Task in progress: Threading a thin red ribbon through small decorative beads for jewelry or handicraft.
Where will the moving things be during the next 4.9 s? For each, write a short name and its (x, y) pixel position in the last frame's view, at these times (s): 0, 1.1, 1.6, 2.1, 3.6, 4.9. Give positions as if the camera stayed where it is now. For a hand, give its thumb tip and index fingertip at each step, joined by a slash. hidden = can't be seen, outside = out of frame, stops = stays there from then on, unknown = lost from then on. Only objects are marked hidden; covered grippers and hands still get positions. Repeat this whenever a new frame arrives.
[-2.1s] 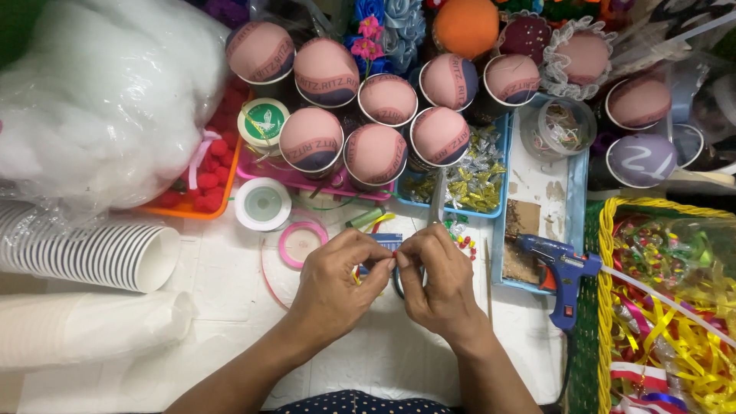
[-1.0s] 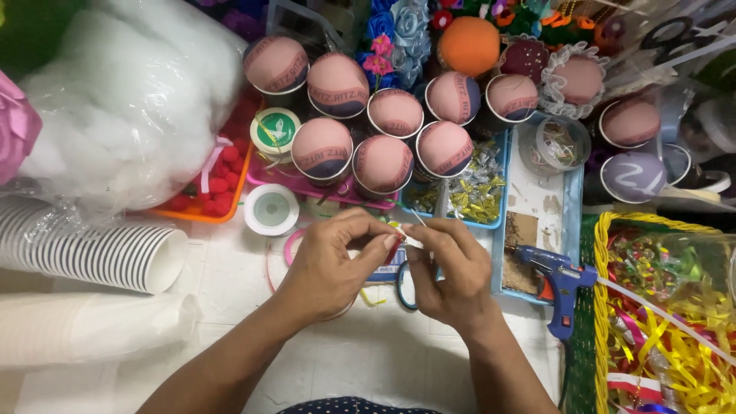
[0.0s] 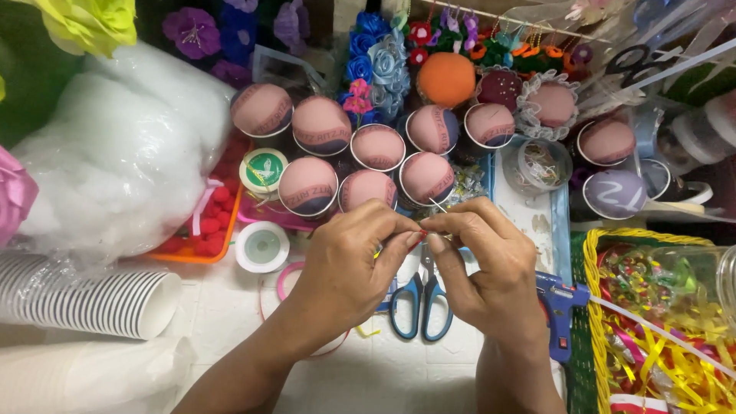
thin red ribbon: (422, 235) (421, 234) (419, 233) (419, 234) (404, 221) (407, 225)
sewing needle with thread: (438, 206) (433, 203) hidden hidden (414, 207) (414, 203)
left hand: (415, 232)/(424, 235) (416, 234)/(419, 242) (413, 237)/(420, 237) (412, 237)/(417, 241) (397, 222)/(410, 221) (401, 226)/(409, 227)
right hand: (435, 230)/(422, 224) (435, 226)/(436, 233) (431, 228)/(432, 233) (435, 230)/(431, 235) (422, 224)/(406, 225) (421, 221)/(411, 226)

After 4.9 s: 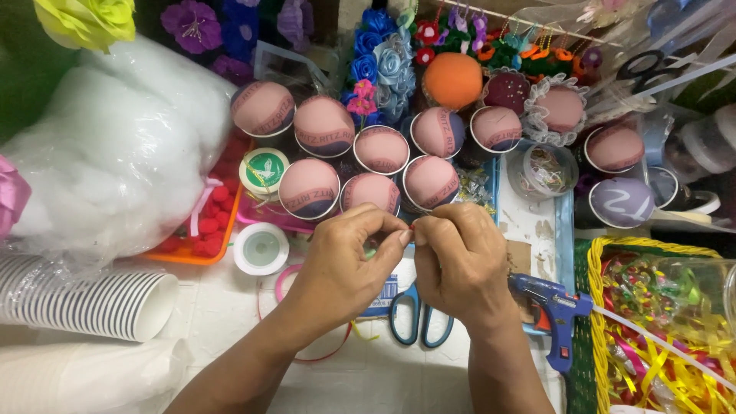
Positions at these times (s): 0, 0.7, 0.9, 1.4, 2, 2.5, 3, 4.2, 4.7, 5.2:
thin red ribbon: (411, 232) (405, 232) (402, 233) (400, 229) (397, 223) (401, 225) (399, 222) (394, 219) (397, 222) (401, 222)
left hand: (404, 233)/(412, 234) (402, 220)/(408, 234) (400, 219)/(407, 231) (399, 211)/(410, 219) (397, 207)/(406, 213) (394, 209)/(405, 216) (389, 203)/(399, 214) (389, 202)/(395, 221) (392, 203)/(395, 227) (394, 205)/(399, 225)
right hand: (425, 228)/(415, 234) (429, 229)/(409, 226) (450, 224)/(423, 211) (476, 229)/(464, 189) (449, 239)/(428, 234) (435, 233)/(410, 211) (434, 226)/(407, 206) (423, 225)/(419, 229) (423, 229)/(418, 235) (418, 227)/(415, 236)

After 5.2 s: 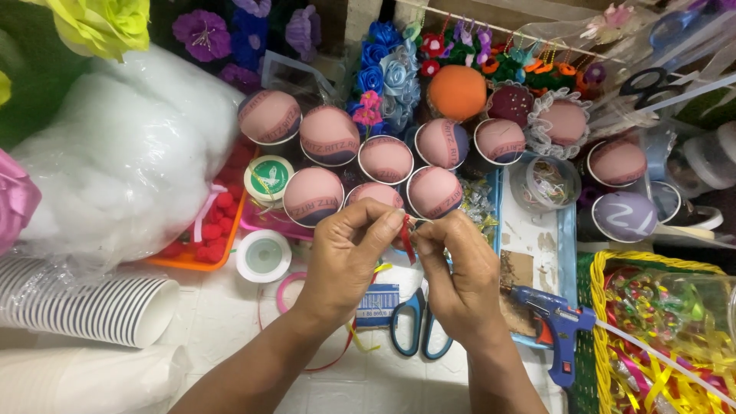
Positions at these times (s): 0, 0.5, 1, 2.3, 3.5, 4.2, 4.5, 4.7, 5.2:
thin red ribbon: (406, 231) (410, 234) (416, 238) (428, 244) (413, 239) (423, 242) (431, 244) (428, 246) (416, 241)
sewing needle with thread: (417, 221) (423, 225) (431, 232) hidden hidden hidden hidden hidden hidden
left hand: (399, 215)/(404, 235) (400, 221)/(408, 230) (409, 227)/(415, 238) (426, 240)/(426, 255) (410, 230)/(410, 238) (420, 242)/(410, 253) (424, 249)/(426, 252) (425, 254)/(422, 255) (404, 242)/(416, 247)
right hand: (422, 237)/(420, 245) (423, 237)/(419, 245) (427, 239)/(424, 247) (482, 261)/(478, 267) (559, 211)/(591, 191) (437, 246)/(436, 252) (442, 245)/(439, 250) (441, 244)/(438, 252) (430, 246)/(424, 247)

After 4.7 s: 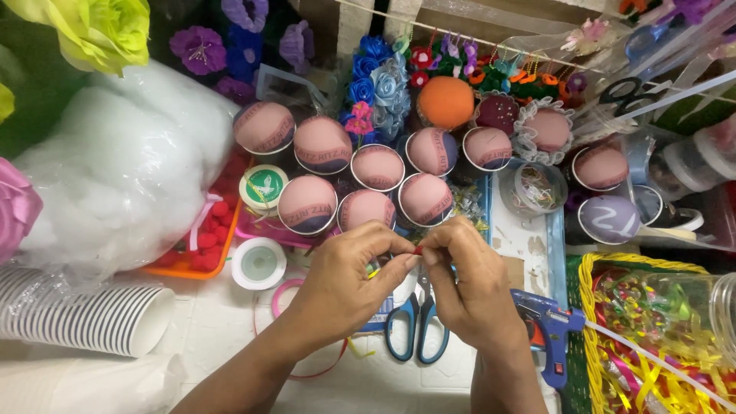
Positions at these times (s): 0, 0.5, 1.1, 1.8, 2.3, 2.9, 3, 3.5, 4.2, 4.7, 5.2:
thin red ribbon: (419, 250) (407, 245) (407, 246) (412, 248) (408, 244) (393, 255) (390, 256) (398, 247) (389, 243) (407, 266) (404, 258)
sewing needle with thread: hidden hidden hidden hidden hidden hidden (408, 235) (411, 246) (404, 233) (419, 253) (418, 245)
left hand: (416, 257)/(414, 259) (396, 246)/(408, 251) (399, 246)/(410, 247) (406, 252)/(409, 254) (401, 250)/(411, 251) (399, 238)/(405, 246) (395, 237)/(402, 244) (397, 240)/(403, 245) (383, 225)/(398, 228) (406, 245)/(420, 256) (399, 240)/(409, 245)
right hand: (431, 248)/(429, 255) (421, 249)/(415, 251) (425, 247)/(419, 243) (427, 247)/(426, 250) (422, 240)/(417, 246) (425, 251)/(413, 234) (433, 244)/(421, 232) (427, 252)/(423, 257) (439, 250)/(417, 217) (430, 259)/(471, 197) (413, 253)/(414, 254)

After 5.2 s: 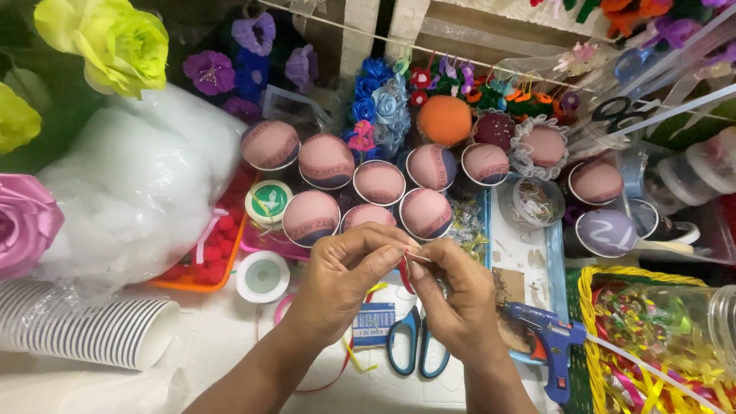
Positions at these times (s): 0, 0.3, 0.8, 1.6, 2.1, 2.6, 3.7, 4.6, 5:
thin red ribbon: (405, 270) (402, 259) (403, 262) (405, 262) (406, 265) (408, 266) (410, 259) (418, 258) (423, 268)
left hand: (400, 252)/(409, 257) (397, 244)/(411, 245) (396, 245)/(411, 248) (401, 246)/(415, 247) (401, 249)/(414, 249) (399, 249)/(412, 249) (401, 247)/(410, 240) (416, 260)/(422, 259) (424, 261)/(426, 267)
right hand: (414, 266)/(415, 266) (424, 262)/(428, 273) (427, 270)/(419, 270) (427, 267)/(421, 267) (429, 268)/(424, 267) (422, 261)/(415, 264) (425, 254)/(437, 239) (429, 256)/(423, 259) (459, 290)/(460, 290)

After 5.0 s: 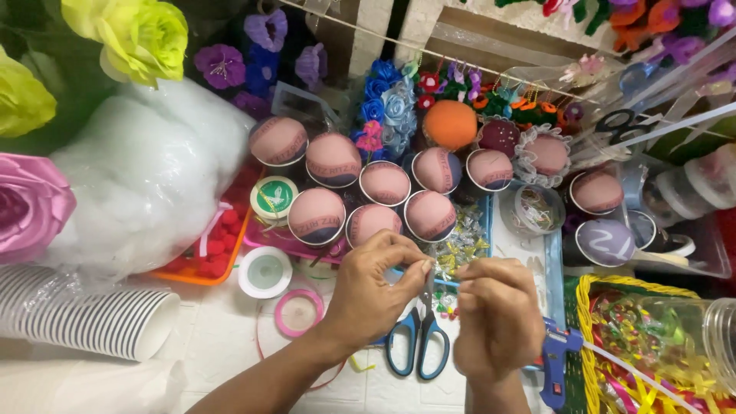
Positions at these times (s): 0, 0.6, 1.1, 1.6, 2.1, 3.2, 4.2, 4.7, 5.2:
thin red ribbon: (428, 269) (411, 253) (410, 270) (415, 281) (424, 276) (420, 278) (426, 282) (430, 285) (426, 280)
left hand: (429, 262)/(431, 268) (410, 247)/(411, 250) (410, 255)/(411, 264) (419, 267)/(411, 282) (425, 282)/(420, 295) (412, 277)/(416, 281) (417, 284)/(420, 291) (425, 285)/(422, 292) (420, 281)/(418, 287)
right hand: (465, 292)/(466, 292) (610, 342)/(608, 334) (484, 263)/(470, 253) (430, 272)/(429, 275) (436, 272)/(434, 275) (426, 276)/(428, 276) (433, 279)/(434, 284) (440, 282)/(438, 286) (433, 279)/(433, 276)

